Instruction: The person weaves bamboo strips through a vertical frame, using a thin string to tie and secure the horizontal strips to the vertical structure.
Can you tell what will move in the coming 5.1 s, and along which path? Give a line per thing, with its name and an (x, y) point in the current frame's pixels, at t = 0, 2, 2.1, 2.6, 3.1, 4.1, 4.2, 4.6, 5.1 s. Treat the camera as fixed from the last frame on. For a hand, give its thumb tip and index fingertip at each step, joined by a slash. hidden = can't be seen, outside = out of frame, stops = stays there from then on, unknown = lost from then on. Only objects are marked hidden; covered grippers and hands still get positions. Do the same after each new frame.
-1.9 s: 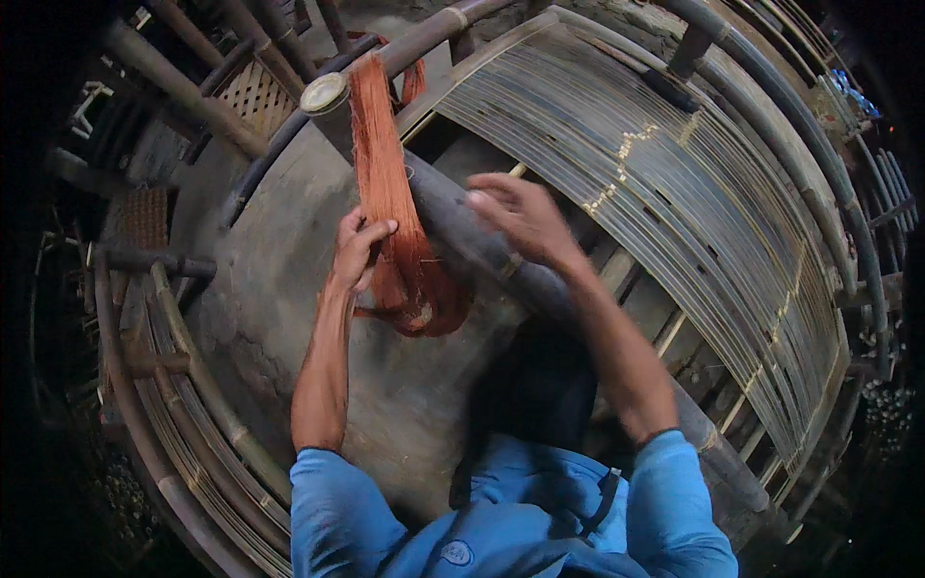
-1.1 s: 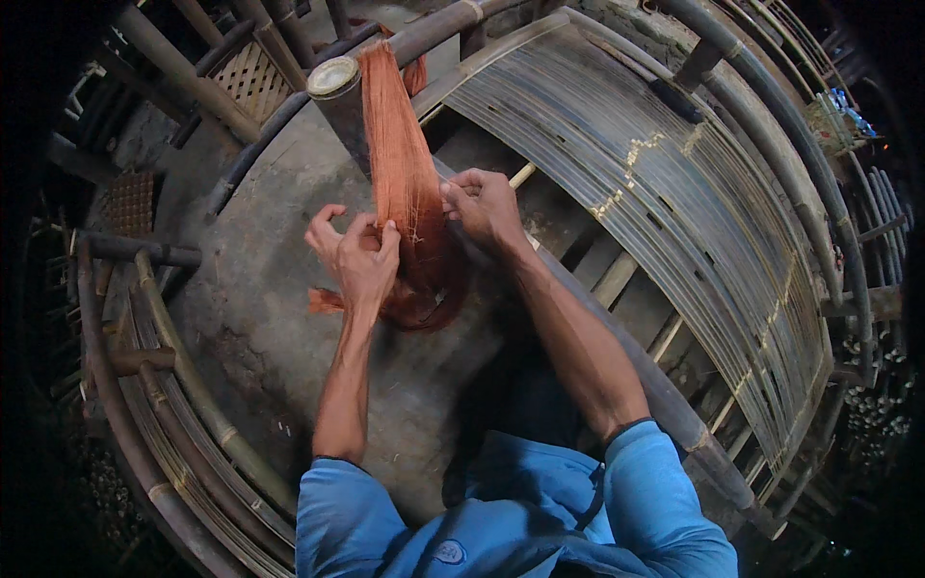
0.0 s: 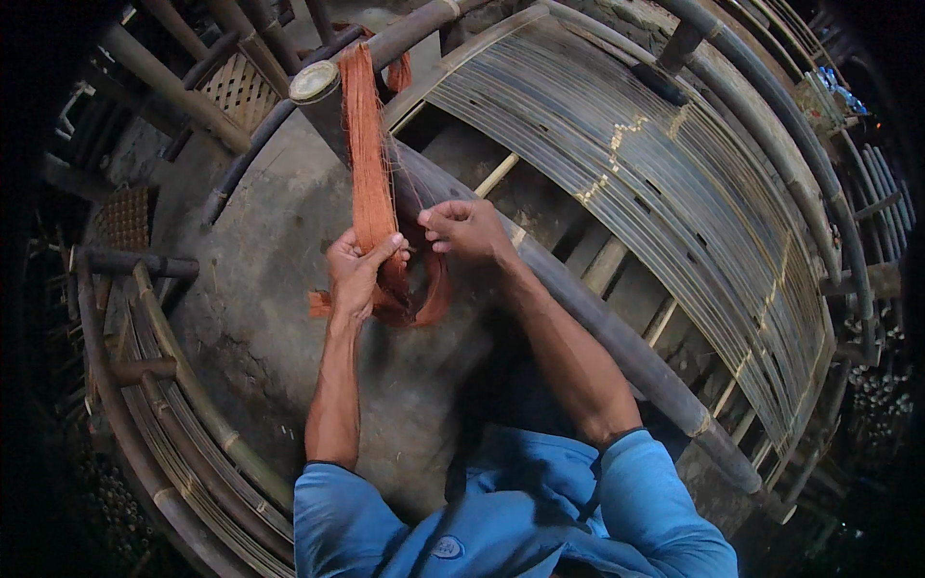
bundle of orange string: (377, 238) (430, 237) (428, 238) (389, 222) (370, 170) (449, 238) stops
thin orange string strand: (415, 195) hidden (572, 245) (547, 216) (781, 351) (715, 346) (685, 335) (642, 463) (686, 379)
left hand: (399, 237)/(393, 229) (533, 201)/(543, 196) (521, 212)/(522, 203) (454, 213)/(453, 182) (355, 113)/(355, 95) (737, 207)/(736, 224) (721, 199)/(727, 210) (680, 344)/(681, 350) (681, 362)/(681, 356)
right hand: (421, 213)/(423, 225) (705, 369)/(734, 334) (607, 275)/(647, 214) (588, 229)/(568, 231) (836, 409)/(836, 403) (661, 548)/(658, 544) (629, 553)/(626, 543) (667, 500)/(670, 499) (700, 389)/(705, 383)

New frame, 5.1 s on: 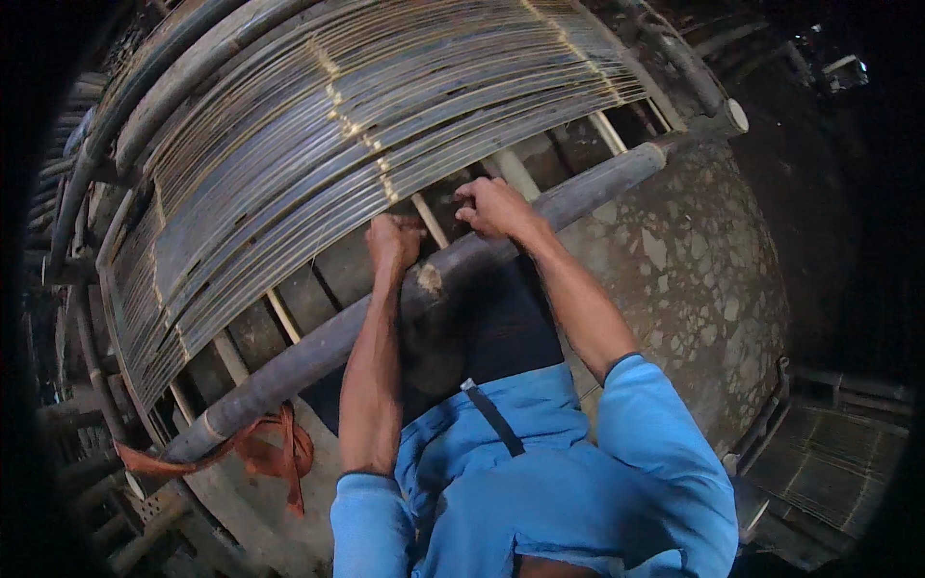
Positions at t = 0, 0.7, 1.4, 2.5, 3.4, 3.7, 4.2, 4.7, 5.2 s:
thin orange string strand: (441, 228) (436, 212) (400, 248) (402, 291) (413, 307) (412, 300) (437, 327) (422, 329) (405, 341)
left hand: (416, 230)/(412, 226) (419, 225)/(430, 207) (408, 269)/(412, 260) (384, 284)/(399, 274) (415, 317)/(425, 324) (374, 326)/(376, 311) (440, 352)/(436, 318) (426, 346)/(422, 332) (391, 346)/(399, 355)
right hand: (457, 216)/(460, 199) (444, 210)/(448, 212) (418, 236)/(416, 237) (413, 299)/(415, 289) (415, 303)/(407, 298) (438, 306)/(434, 310) (453, 354)/(444, 357) (428, 356)/(421, 357) (421, 350)/(410, 337)

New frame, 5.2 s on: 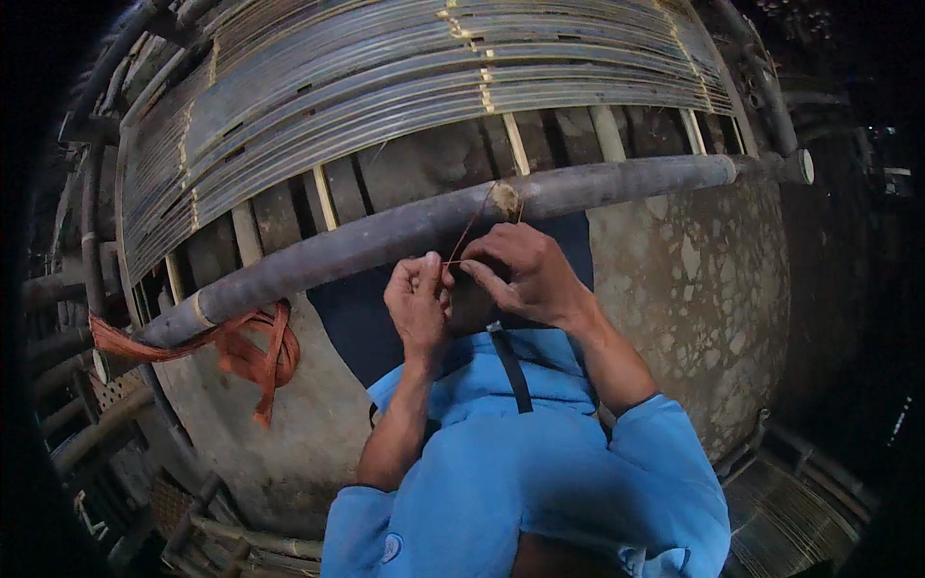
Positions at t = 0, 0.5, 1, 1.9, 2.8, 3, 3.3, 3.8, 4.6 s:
thin orange string strand: (457, 254) (470, 224) (489, 221) (497, 235) (486, 228) (492, 230) (507, 228) (505, 215) (510, 228)
left hand: (438, 257)/(442, 269) (448, 219)/(439, 227) (483, 215)/(492, 224) (490, 231)/(485, 226) (458, 229)/(459, 225) (470, 241)/(466, 235) (490, 234)/(494, 222) (496, 229)/(500, 223) (499, 244)/(501, 225)
right hand: (474, 268)/(468, 250) (494, 225)/(497, 212) (491, 253)/(487, 238) (511, 233)/(510, 223) (525, 239)/(521, 224) (520, 248)/(515, 232) (513, 259)/(510, 239) (511, 226)/(515, 214) (516, 228)/(504, 235)

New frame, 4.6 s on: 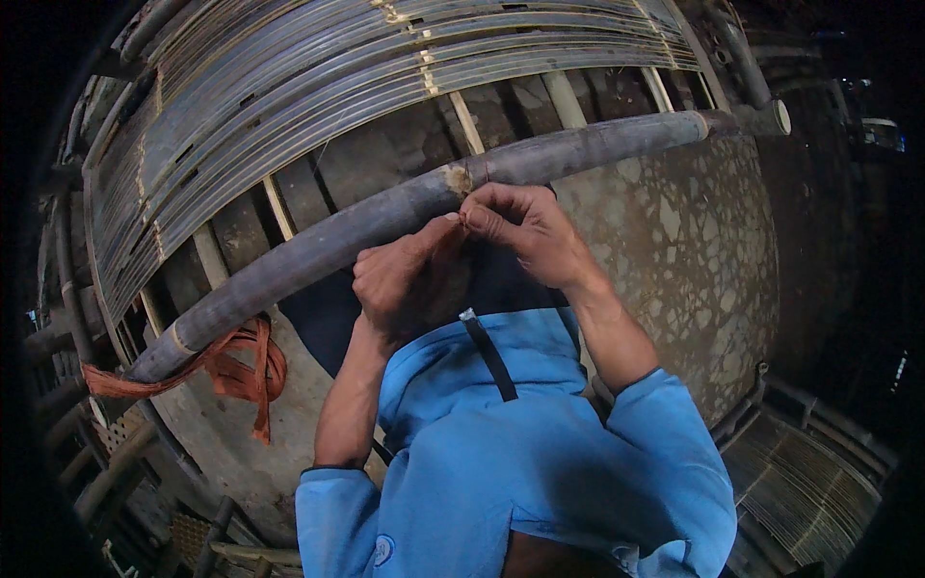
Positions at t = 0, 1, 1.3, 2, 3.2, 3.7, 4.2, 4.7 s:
thin orange string strand: (464, 214) (473, 218) (472, 187) (320, 167) (434, 136) (374, 217) (414, 299) hidden
left hand: (455, 232)/(452, 212) (434, 208)/(432, 194) (448, 202)/(448, 211) unknown
right hand: (470, 212)/(461, 222) (483, 215)/(485, 209) (493, 164)/(496, 160) (470, 130)/(462, 132) (497, 160)/(486, 154) (497, 202)/(527, 198) (563, 244)/(582, 230) (738, 157)/(749, 128)

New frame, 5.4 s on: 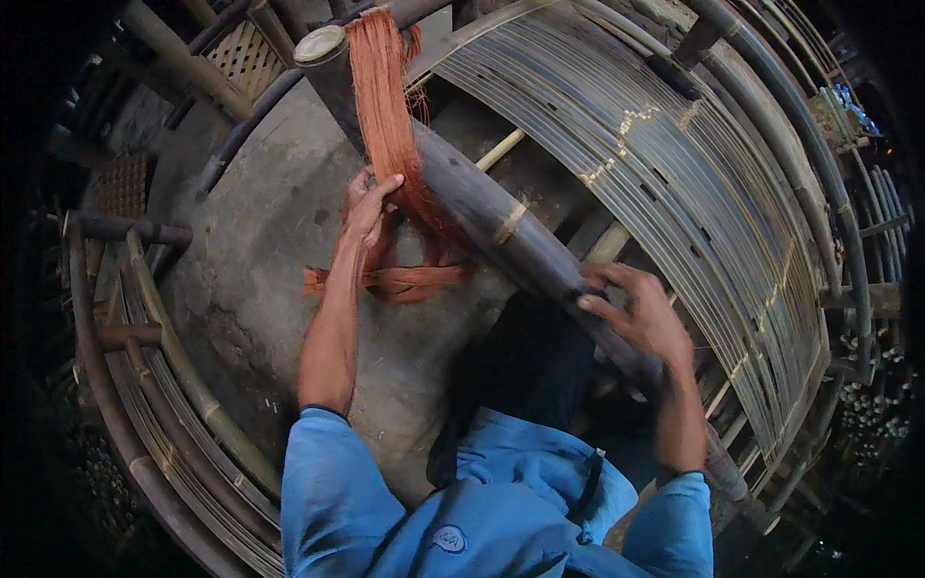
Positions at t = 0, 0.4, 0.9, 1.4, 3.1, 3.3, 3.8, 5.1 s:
bundle of orange string: (402, 188) (403, 197) (401, 191) (425, 210) (404, 203) stops
thin orange string strand: hidden (431, 111) (433, 112) (472, 184) (674, 371) (646, 386) (736, 434) (668, 320)
left hand: (401, 174)/(393, 166) (400, 185)/(393, 172) (394, 186)/(389, 177) (512, 264)/(500, 231) (522, 200)/(493, 192) (519, 221)/(509, 208) (718, 416)/(715, 405) (624, 287)/(618, 286)
right hand: (588, 301)/(593, 275) (452, 126)/(457, 139) (438, 136)/(444, 138) (547, 50)/(518, 70) (776, 523)/(775, 520) (777, 522)/(779, 519) (735, 449)/(724, 438) (655, 326)/(660, 314)

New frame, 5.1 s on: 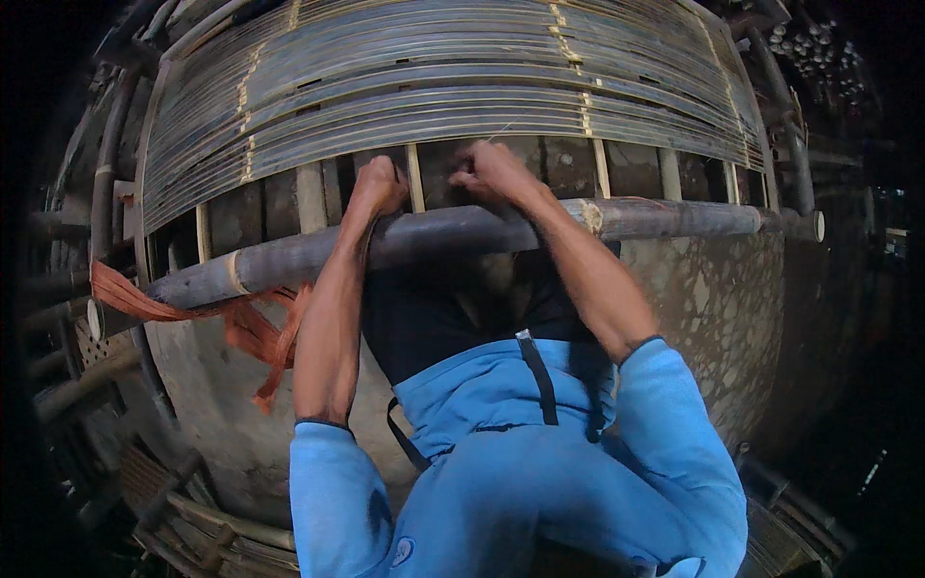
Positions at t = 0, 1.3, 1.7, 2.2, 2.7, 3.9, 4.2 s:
thin orange string strand: (470, 156) (404, 241) (406, 242) (410, 262) (405, 266) (413, 246) (415, 256)
left hand: (399, 178)/(397, 181) (396, 254)/(405, 241) (397, 252)/(406, 245) (410, 281)/(418, 268) (400, 292)/(399, 287) (407, 263)/(413, 259) (404, 260)/(406, 258)
right hand: (460, 174)/(461, 158) (419, 269)/(421, 262) (428, 264)/(428, 255) (426, 282)/(426, 279) (417, 287)/(411, 274) (427, 255)/(424, 243) (426, 261)/(420, 256)

